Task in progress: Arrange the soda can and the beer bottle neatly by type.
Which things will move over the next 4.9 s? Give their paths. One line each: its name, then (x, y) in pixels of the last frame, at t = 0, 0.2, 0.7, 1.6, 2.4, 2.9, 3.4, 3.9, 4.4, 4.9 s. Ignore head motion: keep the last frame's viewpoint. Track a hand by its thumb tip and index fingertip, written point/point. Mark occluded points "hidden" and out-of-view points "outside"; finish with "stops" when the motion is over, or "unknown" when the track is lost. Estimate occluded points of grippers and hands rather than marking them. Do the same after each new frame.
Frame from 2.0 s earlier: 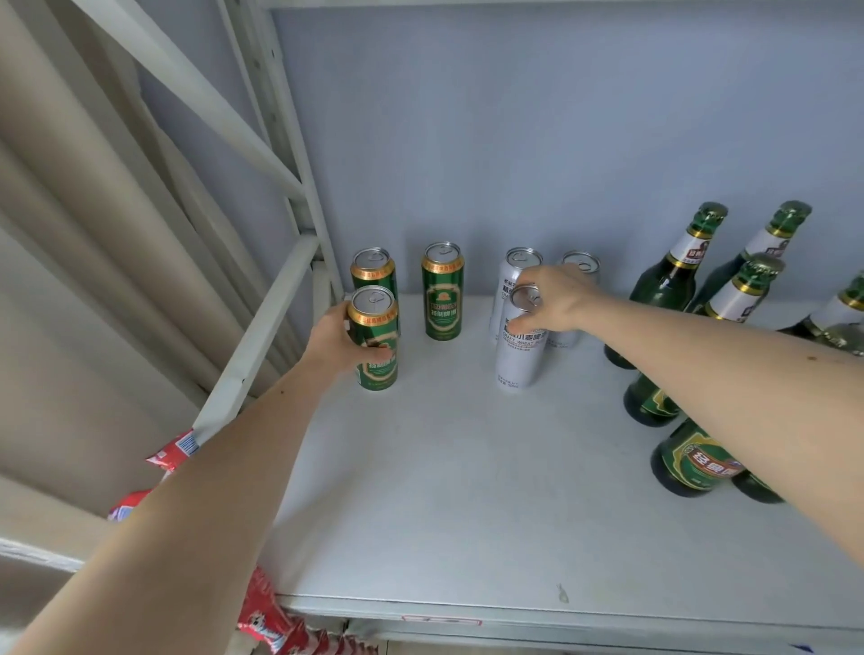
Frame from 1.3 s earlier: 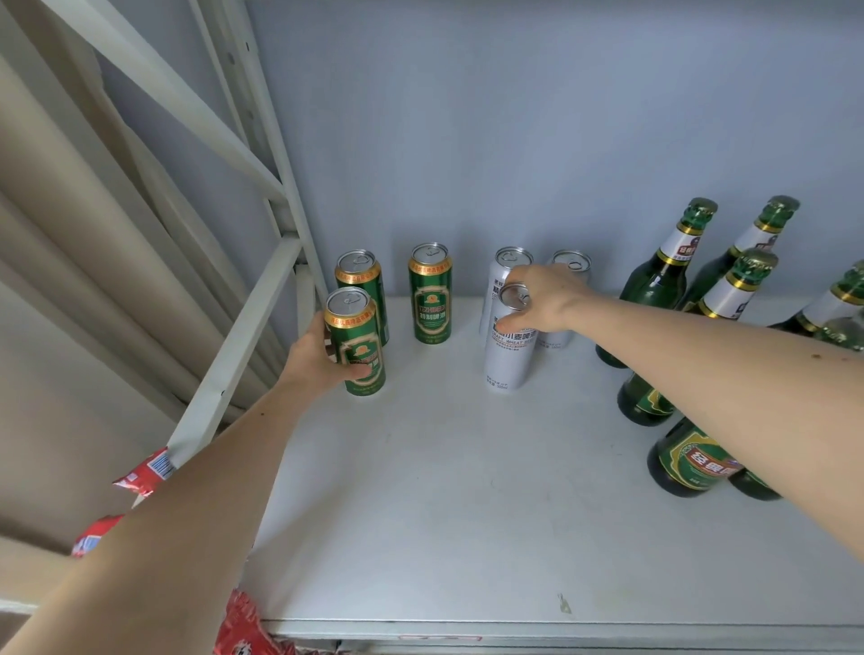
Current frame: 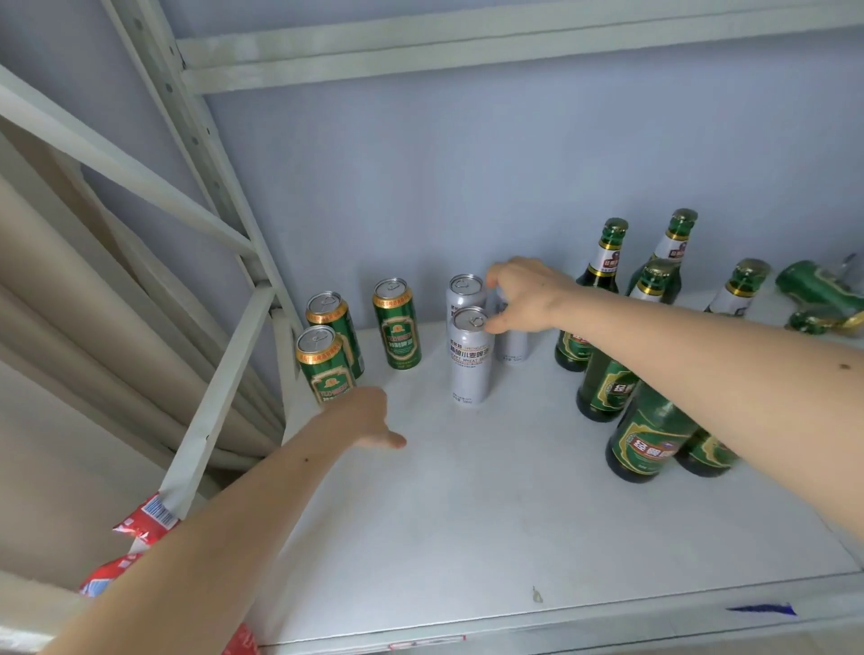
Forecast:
green beer can with gold rim: (818, 290) (818, 290) (818, 290) (818, 290) (822, 298) (806, 301) (800, 278) (810, 272) (777, 277) (779, 283)
left hand: (405, 440)/(379, 416) (493, 446)/(472, 410) outside outside outside/(831, 290) outside/(814, 310) (847, 264)/(820, 233) outside/(849, 218) (843, 306)/(800, 275) (853, 308)/(815, 282)
right hand: (485, 326)/(489, 287) (535, 277)/(535, 233) outside outside outside outside outside outside outside outside

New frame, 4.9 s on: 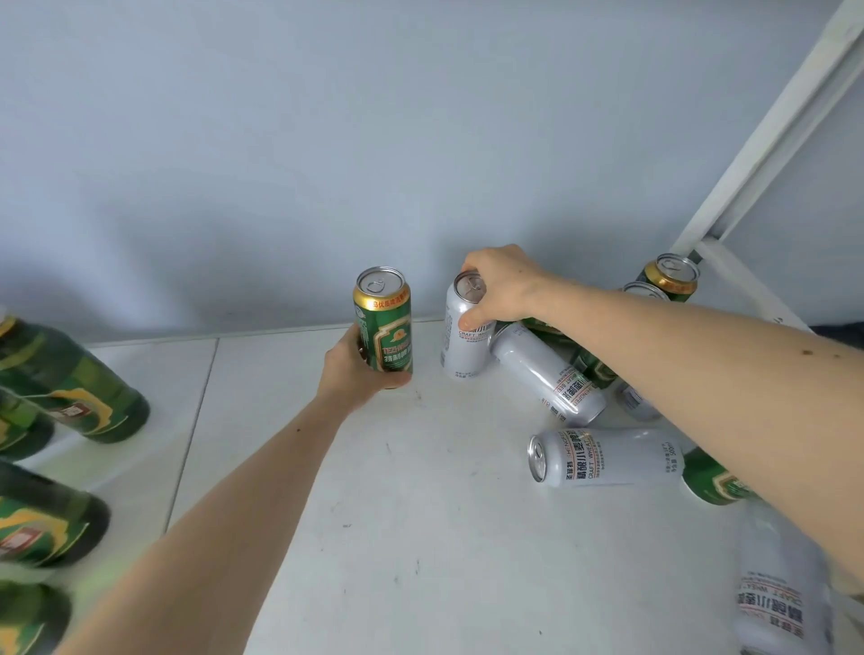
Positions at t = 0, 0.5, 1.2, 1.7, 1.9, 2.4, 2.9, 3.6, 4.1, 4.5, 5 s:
green beer can with gold rim: (385, 325) (279, 422) outside hidden hidden outside outside outside outside outside outside
white drink can: (468, 327) (412, 366) outside outside hidden outside outside outside outside outside outside
left hand: (412, 377)/(385, 337) (329, 489)/(293, 436) outside outside unknown
right hand: (462, 329)/(472, 289) (399, 365)/(422, 325) outside unknown

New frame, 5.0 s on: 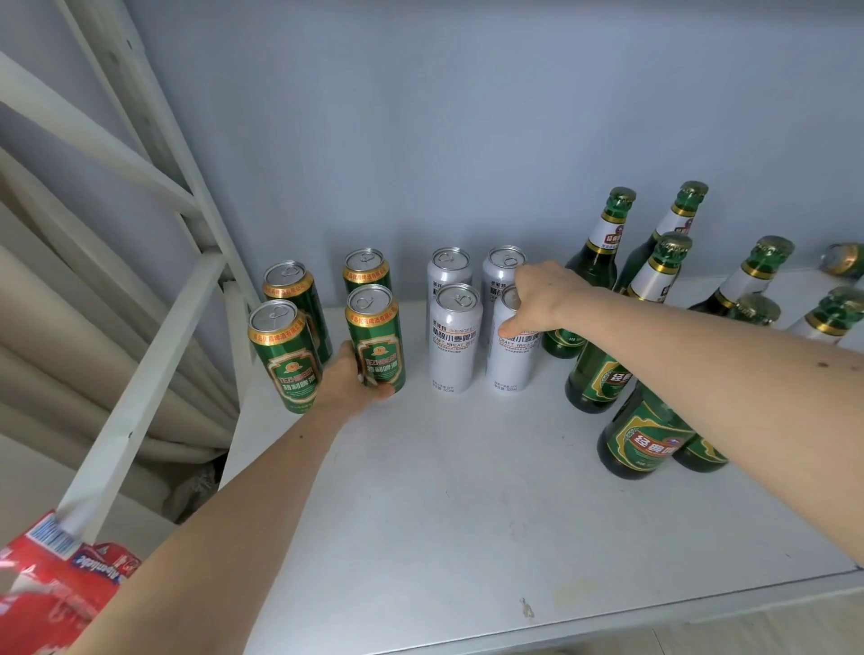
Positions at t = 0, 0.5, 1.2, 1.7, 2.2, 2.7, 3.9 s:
left hand: (392, 389)/(365, 349) (381, 402)/(359, 388) (660, 544)/(627, 481) outside outside outside outside
right hand: (496, 331)/(518, 304) (520, 339)/(530, 296) (804, 233)/(789, 181) outside outside outside outside

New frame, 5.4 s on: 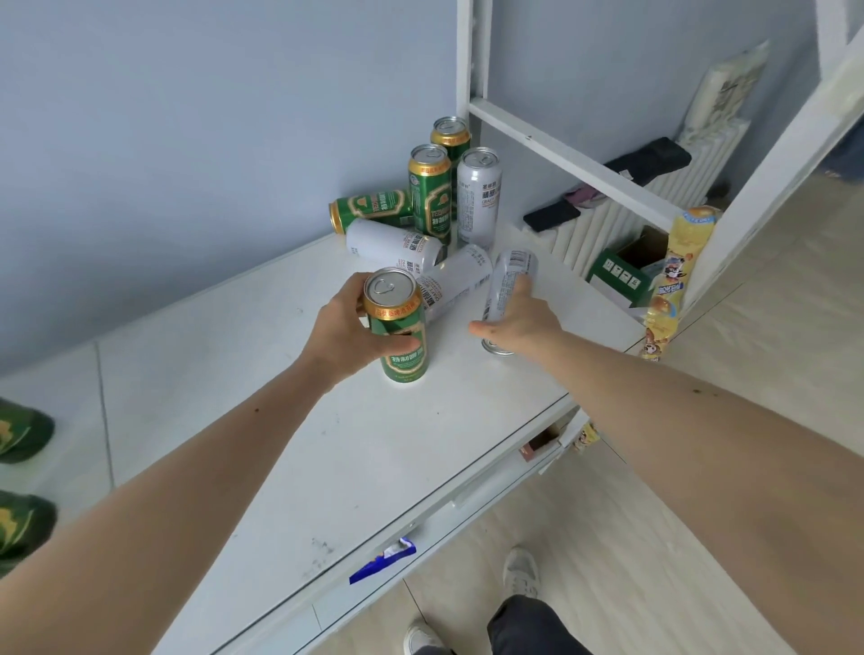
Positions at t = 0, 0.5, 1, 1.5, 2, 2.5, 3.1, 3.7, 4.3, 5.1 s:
green beer can with gold rim: (397, 325) (397, 327) (395, 329) (396, 327) (373, 337) (217, 495) outside hidden outside outside
white drink can: (508, 293) (528, 294) (517, 284) (522, 278) (489, 290) (376, 357) outside outside outside outside
left hand: (417, 346)/(390, 289) (418, 345)/(395, 283) (418, 345)/(396, 283) (417, 342)/(394, 286) (396, 351)/(369, 301) (262, 473)/(201, 419) outside unknown
right hand: (468, 324)/(522, 277) (514, 322)/(554, 281) (498, 266)/(533, 244) (491, 330)/(521, 297) (470, 350)/(491, 310) (387, 446)/(382, 382) outside outside outside outside

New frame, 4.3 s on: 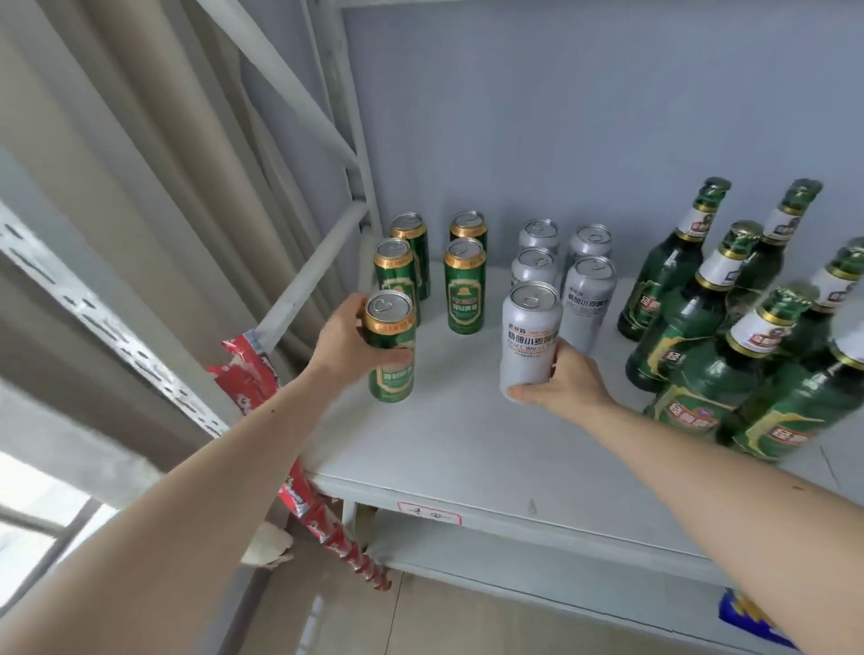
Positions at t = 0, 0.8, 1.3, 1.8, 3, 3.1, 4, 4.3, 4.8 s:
green beer can with gold rim: (390, 346) (381, 326) stops
left hand: (410, 358)/(383, 311) (393, 339)/(382, 294) (386, 332)/(375, 286) (391, 325)/(384, 279) (383, 330)/(380, 281) (384, 330)/(380, 280) (372, 366)/(353, 338) (400, 409)/(368, 401) (583, 486)/(571, 444)
right hand: (509, 392)/(528, 353) (497, 382)/(519, 351) (495, 379)/(516, 349) (498, 379)/(519, 349) (505, 385)/(518, 353) (504, 385)/(519, 351) (532, 409)/(551, 370) (555, 431)/(562, 399) (750, 542)/(742, 504)

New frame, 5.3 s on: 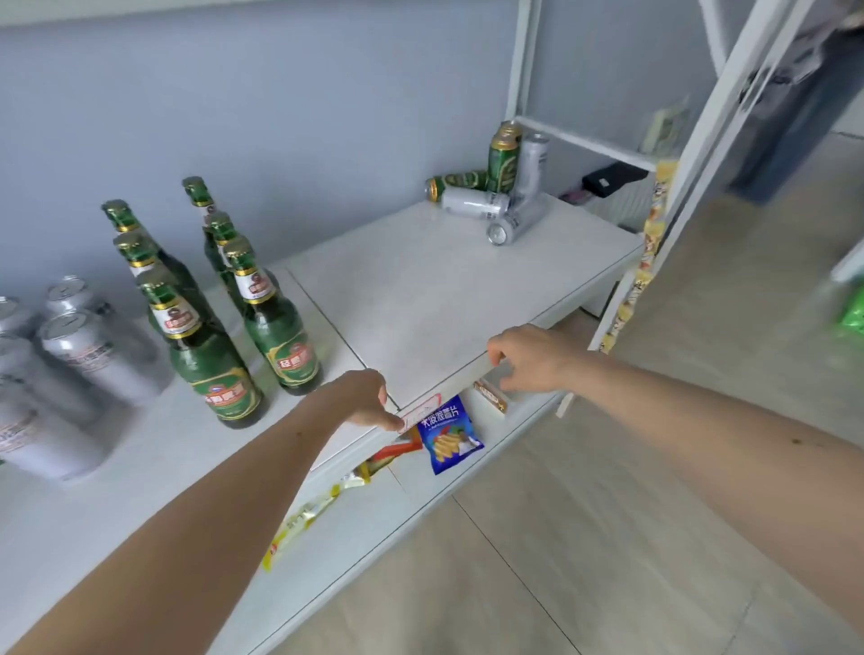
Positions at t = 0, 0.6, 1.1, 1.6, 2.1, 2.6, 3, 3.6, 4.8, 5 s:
green beer can with gold rim: (502, 165) (502, 165) (502, 165) (502, 165) (502, 167) (502, 166) (502, 162) (490, 137) (398, 330) (342, 390)
white drink can: (532, 166) (532, 166) (532, 166) (532, 166) (530, 171) (531, 169) (531, 167) (542, 141) (432, 280) (392, 318)
left hand: (405, 421)/(384, 397) (476, 281)/(458, 271) (499, 202)/(481, 193) (504, 176)/(485, 165) (512, 166)/(484, 143) (517, 158)/(496, 144) (514, 152)/(495, 138) (503, 128)/(481, 111) (415, 311)/(366, 293) (357, 370)/(307, 353)
right hand: (501, 376)/(490, 360) (564, 255)/(555, 244) (570, 199)/(563, 190) (554, 189)/(556, 177) (530, 202)/(532, 183) (526, 200)/(525, 179) (527, 198)/(526, 181) (535, 174)/(535, 157) (450, 322)/(431, 291) (415, 362)/(389, 326)

